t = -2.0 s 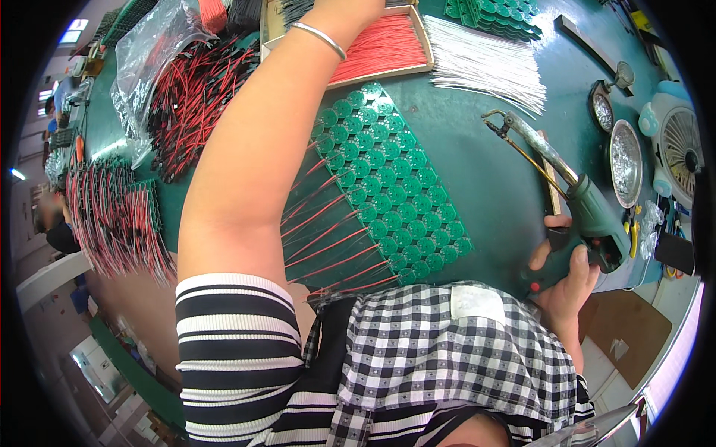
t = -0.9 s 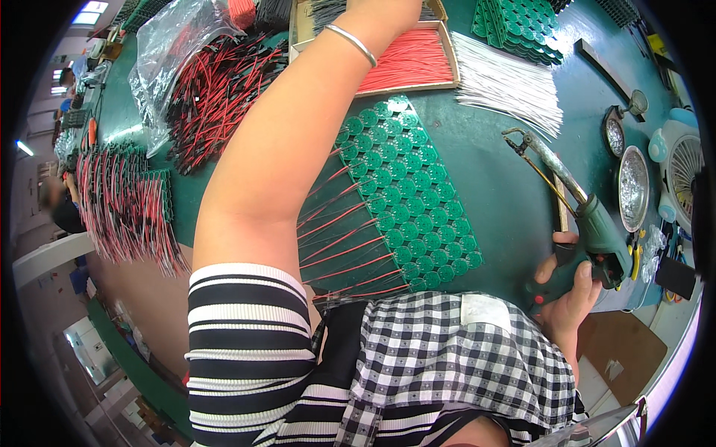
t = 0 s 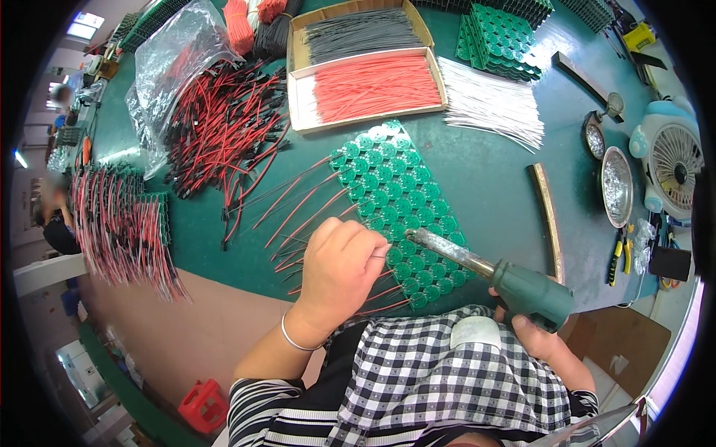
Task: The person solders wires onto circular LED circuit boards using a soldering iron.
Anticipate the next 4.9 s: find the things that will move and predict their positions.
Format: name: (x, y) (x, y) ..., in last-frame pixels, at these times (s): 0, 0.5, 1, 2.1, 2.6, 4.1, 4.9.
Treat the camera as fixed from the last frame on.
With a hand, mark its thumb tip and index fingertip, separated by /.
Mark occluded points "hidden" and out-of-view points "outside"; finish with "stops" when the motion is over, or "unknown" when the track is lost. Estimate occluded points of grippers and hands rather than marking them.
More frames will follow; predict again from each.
green soldering gun: (515, 284) (517, 286) (510, 291) (519, 287) (528, 289) (518, 293) (510, 293)
thin black wires: (302, 242) (304, 246) (312, 251) (311, 253) hidden (324, 300) (320, 300)
left hand: (379, 245)/(378, 245) (386, 255)/(383, 254) (391, 258)/(388, 255) (388, 258)/(386, 252) (378, 272)/(379, 249) (392, 271)/(399, 265) (389, 271)/(396, 266)
right hand: (509, 314)/(499, 291) (510, 318)/(500, 300) (500, 324)/(500, 294) (514, 319)/(503, 294) (523, 321)/(512, 289) (510, 320)/(500, 300) (505, 325)/(500, 302)

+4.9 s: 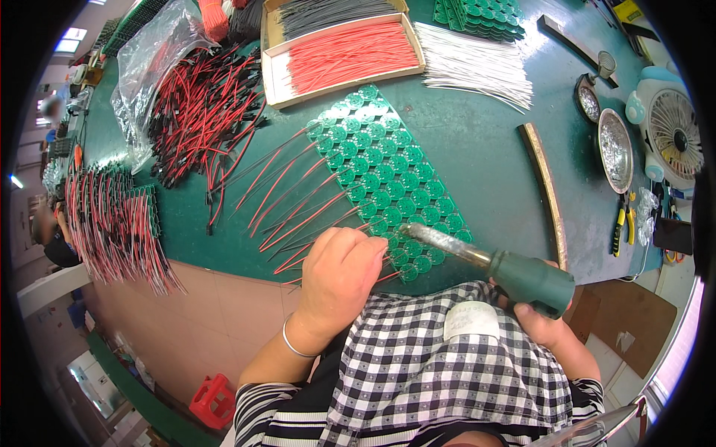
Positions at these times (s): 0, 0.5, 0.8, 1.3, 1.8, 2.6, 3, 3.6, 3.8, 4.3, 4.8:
green soldering gun: (511, 273) (637, 215) (679, 253) (649, 214) (649, 217) (643, 214) (651, 216) (601, 139) (499, 98) (574, 97) (527, 125)
bunch of white wires: hidden hidden hidden hidden (502, 79) (506, 71) (527, 77) (496, 223) (476, 240) (328, 227) (249, 168)
left hand: (376, 251)/(381, 244) (376, 246)/(380, 241) (368, 243)/(372, 240) (365, 243)/(371, 234) (485, 59)/(486, 59) (498, 65)/(498, 61) (509, 68)/(510, 70) (491, 228)/(490, 223) (477, 256)/(465, 248) (321, 239)/(332, 229) (287, 187)/(295, 165)
right hand: (508, 308)/(501, 282) (629, 246)/(626, 216) (663, 257)/(668, 238) (639, 241)/(639, 213) (641, 245)/(639, 217) (639, 241)/(635, 214) (645, 245)/(643, 217) (585, 192)/(586, 148) (485, 170)/(513, 117) (574, 170)/(585, 125) (546, 158)/(514, 148)

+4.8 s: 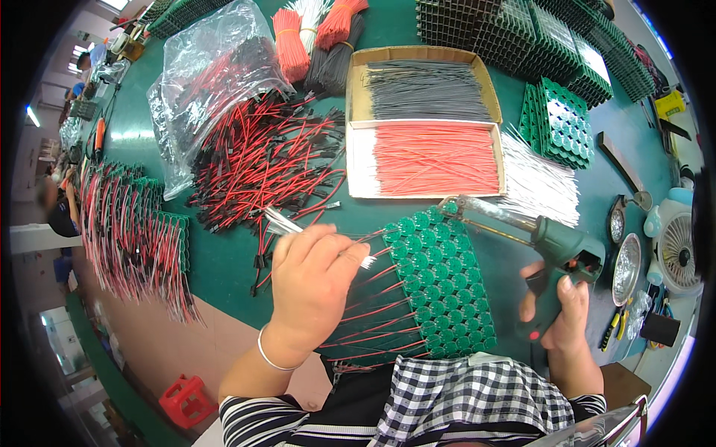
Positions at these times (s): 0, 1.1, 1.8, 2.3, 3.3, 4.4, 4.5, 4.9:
green soldering gun: (556, 242) (524, 305) (510, 309) (541, 299) (598, 280) (497, 315) stops
bunch of white wires: (313, 238) (321, 254) (318, 242) (302, 242) (355, 141) (309, 264) stops
left hand: (349, 264)/(360, 246) (365, 262)/(372, 254) (367, 257)/(375, 255) (357, 262)/(364, 256) (374, 167)/(399, 164) (361, 265)/(371, 260) stops
right hand: (564, 278)/(540, 255) (513, 339)/(504, 309) (500, 344)/(499, 308) (519, 339)/(514, 304) (597, 325)/(592, 274) (485, 349)/(483, 314) (480, 355)/(480, 319) (480, 349)/(482, 318)

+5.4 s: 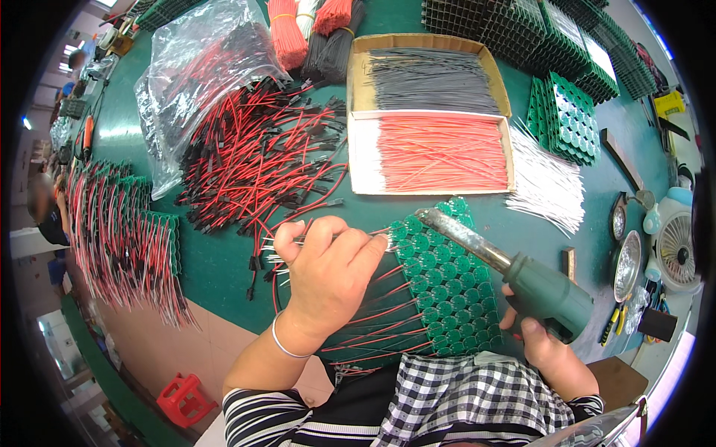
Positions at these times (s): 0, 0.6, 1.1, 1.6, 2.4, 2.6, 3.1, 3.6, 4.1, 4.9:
green soldering gun: (531, 284) (541, 290) (517, 305) (503, 304) (517, 301) (501, 304) (530, 299) (538, 306) (510, 321) (503, 321)
bunch of white wires: (319, 250) (319, 251) (323, 269) (323, 267) (322, 266) (322, 265) (323, 266) (329, 259) (332, 284) (331, 283)
left hand: (368, 248)/(381, 242) (367, 248)/(377, 241) (373, 264)/(384, 260) (374, 263)/(385, 259) (372, 260)/(385, 257) (373, 260)/(385, 257) (374, 261)/(387, 258) (372, 265)/(383, 262) (387, 278)/(392, 275) (384, 277)/(390, 271)
right hand: (515, 316)/(505, 298) (531, 326)/(517, 295) (503, 338)/(498, 318) (495, 337)/(494, 304) (501, 340)/(498, 318) (489, 339)/(486, 316) (510, 333)/(505, 314) (525, 342)/(519, 310) (499, 350)/(497, 319) (496, 344)/(494, 325)

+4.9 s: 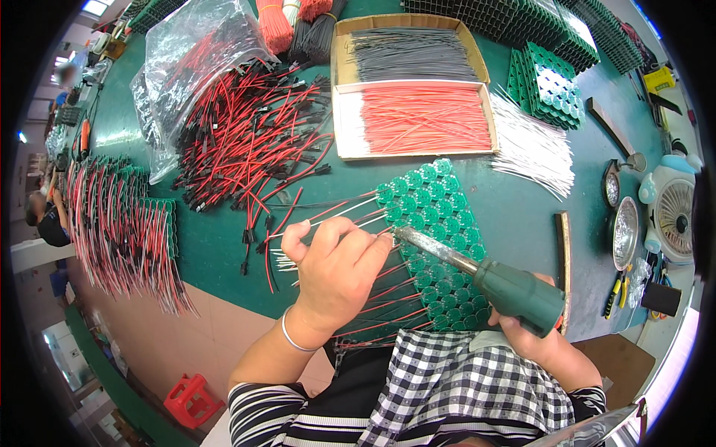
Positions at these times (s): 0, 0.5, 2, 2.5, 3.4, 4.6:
green soldering gun: (501, 288) (543, 274) (643, 282) (569, 314) (508, 314) (526, 315)
bunch of white wires: (324, 253) (322, 247) (330, 260) (343, 283) stops
left hand: (377, 245)/(382, 239) (375, 244)/(381, 240) (379, 252)/(385, 250) (389, 276)/(398, 269) (395, 271)/(402, 265) (395, 270)/(402, 266)
right hand: (496, 313)/(493, 293) (528, 312)/(525, 276) (618, 306)/(629, 284) (549, 345)/(560, 302) (489, 342)/(488, 324) (502, 341)/(500, 318)

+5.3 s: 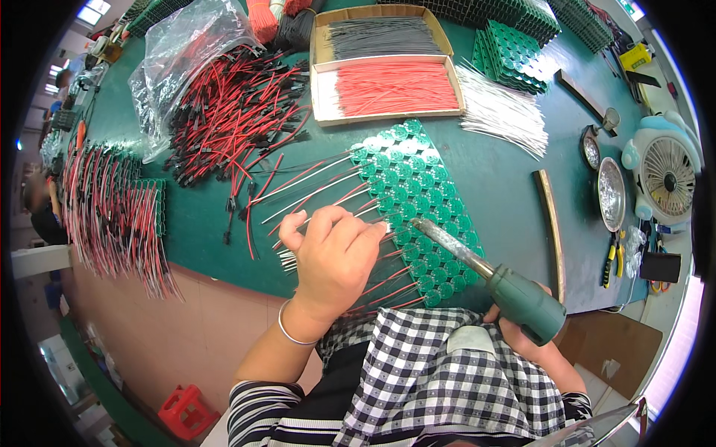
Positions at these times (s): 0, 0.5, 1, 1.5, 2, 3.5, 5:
green soldering gun: (511, 293) (504, 300) (500, 298) (511, 297) (505, 293) (509, 317) (513, 323)
bunch of white wires: (323, 247) (329, 262) (330, 261) (330, 261) (329, 260) (330, 257) (339, 269)
left hand: (372, 233)/(381, 229) (376, 251)/(388, 247) (381, 251)/(386, 244) (382, 249)/(387, 244) (382, 250)/(386, 243) (373, 247)/(385, 242) (392, 264)/(398, 258)
right hand: (496, 314)/(490, 300) (490, 325)/(484, 316) (493, 322)/(483, 310) (492, 327)/(488, 309) (488, 324)/(485, 302) (487, 340)/(494, 307) (497, 341)/(499, 309)

